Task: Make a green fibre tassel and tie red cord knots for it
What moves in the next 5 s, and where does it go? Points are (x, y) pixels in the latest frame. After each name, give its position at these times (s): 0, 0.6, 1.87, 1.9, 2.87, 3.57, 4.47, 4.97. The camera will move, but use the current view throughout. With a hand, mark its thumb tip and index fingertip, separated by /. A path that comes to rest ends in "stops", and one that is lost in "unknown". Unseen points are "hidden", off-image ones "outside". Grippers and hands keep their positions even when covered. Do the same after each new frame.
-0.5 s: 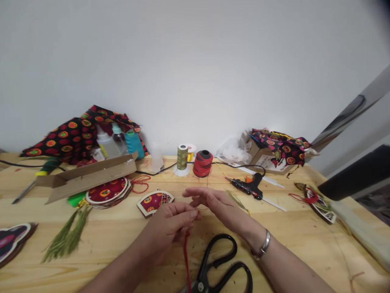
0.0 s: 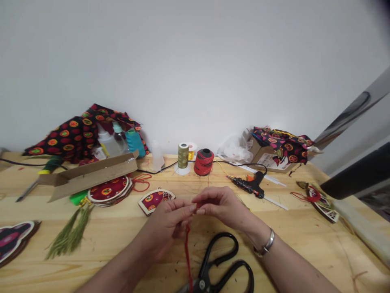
red cord: (187, 249) (187, 248) (187, 244) (187, 244) (185, 243) (184, 235) (187, 237) (187, 237)
black scissors: (214, 271) (214, 271) (214, 271) (214, 271) (221, 276) hidden (218, 218) (218, 218)
left hand: (198, 204)/(195, 216) (197, 203)/(191, 219) (195, 202)/(198, 206) (195, 202)/(197, 206) (190, 197)/(192, 200) (188, 194)/(190, 198) (191, 200)/(195, 205) (191, 200)/(194, 206)
right hand: (196, 212)/(194, 204) (196, 208)/(195, 207) (209, 216)/(208, 219) (212, 227)/(210, 229) (237, 276)/(228, 278) unknown

